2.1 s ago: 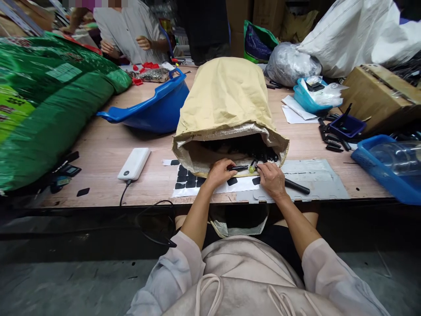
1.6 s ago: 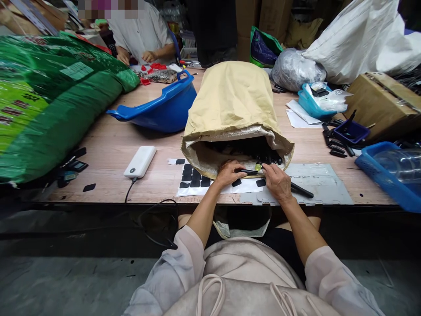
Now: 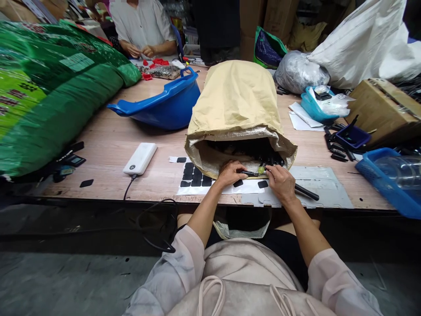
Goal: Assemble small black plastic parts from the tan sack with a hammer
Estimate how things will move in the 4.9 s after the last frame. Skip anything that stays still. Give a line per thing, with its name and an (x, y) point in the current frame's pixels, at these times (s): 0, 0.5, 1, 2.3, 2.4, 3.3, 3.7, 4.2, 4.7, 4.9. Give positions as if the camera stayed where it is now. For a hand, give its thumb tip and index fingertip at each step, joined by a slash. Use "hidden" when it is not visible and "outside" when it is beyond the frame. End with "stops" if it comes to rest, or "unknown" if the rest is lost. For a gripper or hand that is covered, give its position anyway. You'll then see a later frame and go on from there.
small hammer with yellow-green tip and black handle: (289, 184) (290, 186) (290, 186) (289, 186) (289, 186) (274, 188) (280, 189) (289, 184) stops
small black plastic part: (245, 172) (248, 170) (240, 215) hidden hidden hidden hidden hidden hidden hidden
small black plastic part: hidden hidden hidden (244, 172) (245, 172) (243, 173) (244, 173) (251, 184) hidden hidden
left hand: (246, 176)/(248, 172) (244, 169)/(242, 175) (243, 218)/(246, 216) (245, 175)/(245, 171) (245, 175)/(245, 171) (247, 175)/(248, 172) (246, 175)/(248, 172) (252, 192)/(254, 188) (253, 241)/(255, 232) (269, 197)/(266, 199)
right hand: (268, 170)/(265, 167) (269, 173)/(266, 170) (268, 173)/(266, 171) (271, 176)/(271, 172) (272, 176)/(274, 175) (260, 177)/(256, 173) (266, 176)/(263, 172) (273, 175)/(271, 172) stops

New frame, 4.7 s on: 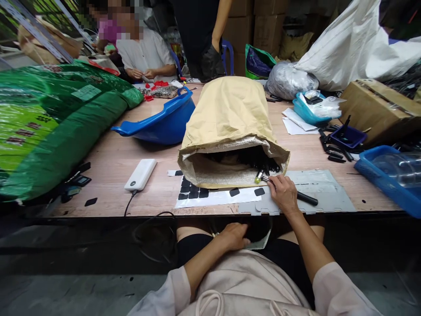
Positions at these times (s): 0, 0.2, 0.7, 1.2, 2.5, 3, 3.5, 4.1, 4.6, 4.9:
small black plastic part: hidden hidden hidden (246, 180) (248, 179) (261, 247) hidden hidden hidden hidden
left hand: (255, 252)/(257, 242) (267, 204)/(265, 207) (252, 166)/(250, 164) (245, 182)/(245, 179) (246, 183)/(245, 180) (256, 242)/(257, 237) (261, 234)/(263, 231) (210, 153)/(204, 145) (212, 161)/(211, 155) (243, 182)/(246, 178)

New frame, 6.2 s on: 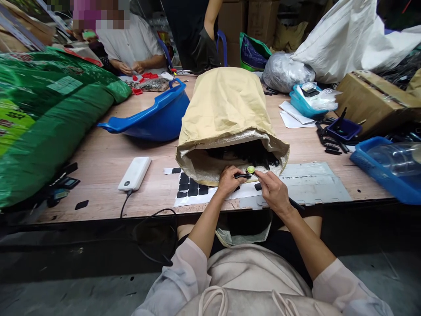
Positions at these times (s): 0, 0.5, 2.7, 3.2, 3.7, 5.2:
small hammer with yellow-green tip and black handle: (276, 190) (287, 182) (288, 183) (286, 182) (286, 181) (269, 188)
right hand: (259, 179)/(253, 172) (268, 174)/(263, 170) (268, 176)/(265, 171) (268, 175)/(265, 171) (267, 175)/(265, 172) (255, 177)/(248, 171)

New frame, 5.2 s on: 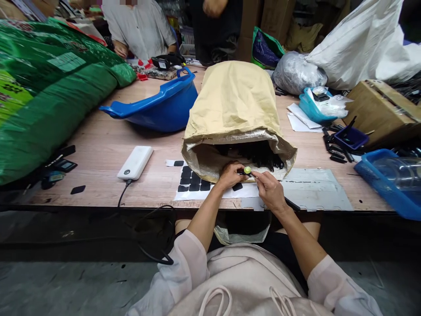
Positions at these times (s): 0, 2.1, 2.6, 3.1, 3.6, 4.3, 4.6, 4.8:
small hammer with yellow-green tip and black handle: (272, 190) (289, 186) (289, 187) (290, 187) (269, 188) (286, 187) stops
small black plastic part: hidden hidden (228, 160) (244, 173) (241, 172) (244, 174) (243, 169) (253, 196)
left hand: (248, 177)/(247, 172) (222, 148)/(219, 146) (232, 163)/(230, 159) (243, 177)/(243, 173) (245, 177)/(244, 174) (244, 177)/(244, 173) (242, 171)/(243, 171) (251, 199)/(254, 198)
right hand: (259, 177)/(252, 170) (272, 177)/(269, 174) (271, 178)/(268, 174) (274, 175)/(268, 168) (254, 178)/(247, 171) (270, 174)/(265, 167) (271, 177)/(267, 173) (270, 177)/(267, 173)

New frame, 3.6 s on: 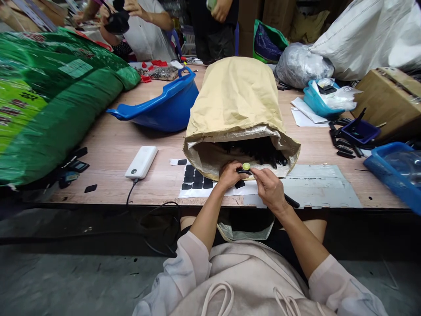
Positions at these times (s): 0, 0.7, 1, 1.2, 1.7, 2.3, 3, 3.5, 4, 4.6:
small hammer with yellow-green tip and black handle: (272, 186) (289, 184) (292, 184) (292, 184) (291, 184) (292, 186) (291, 185) (291, 185) (292, 185) (291, 188)
small black plastic part: (243, 170) (247, 172) (246, 167) (256, 194) (244, 221) hidden hidden hidden hidden hidden
left hand: (248, 175)/(246, 172) (247, 175)/(247, 171) (245, 169)/(245, 169) (254, 197)/(257, 195) (244, 226)/(246, 219) (270, 196)/(272, 198) (242, 151)/(240, 152) (246, 177)/(245, 173) stops
right hand: (256, 176)/(249, 169) (273, 171)/(267, 165) (274, 174)/(270, 170) (273, 175)/(270, 170) (273, 174)/(270, 171) (273, 174)/(270, 171) (273, 174)/(269, 171) (273, 174)/(270, 170) (273, 174)/(270, 170) (275, 175)/(269, 166)

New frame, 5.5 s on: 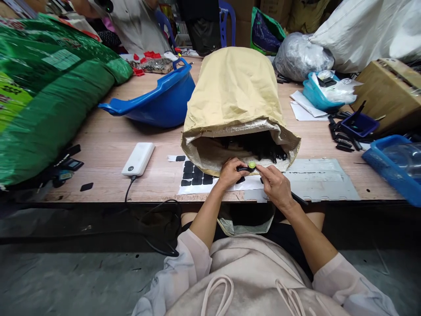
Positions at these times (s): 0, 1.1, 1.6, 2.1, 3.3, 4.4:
small hammer with yellow-green tip and black handle: (279, 185) (289, 178) (288, 180) (288, 178) (275, 183) (291, 179)
right hand: (262, 172)/(255, 164) (271, 170)/(266, 164) (271, 171)/(266, 165) (271, 171)/(264, 165) (261, 170)/(254, 161) (273, 168)/(268, 162)

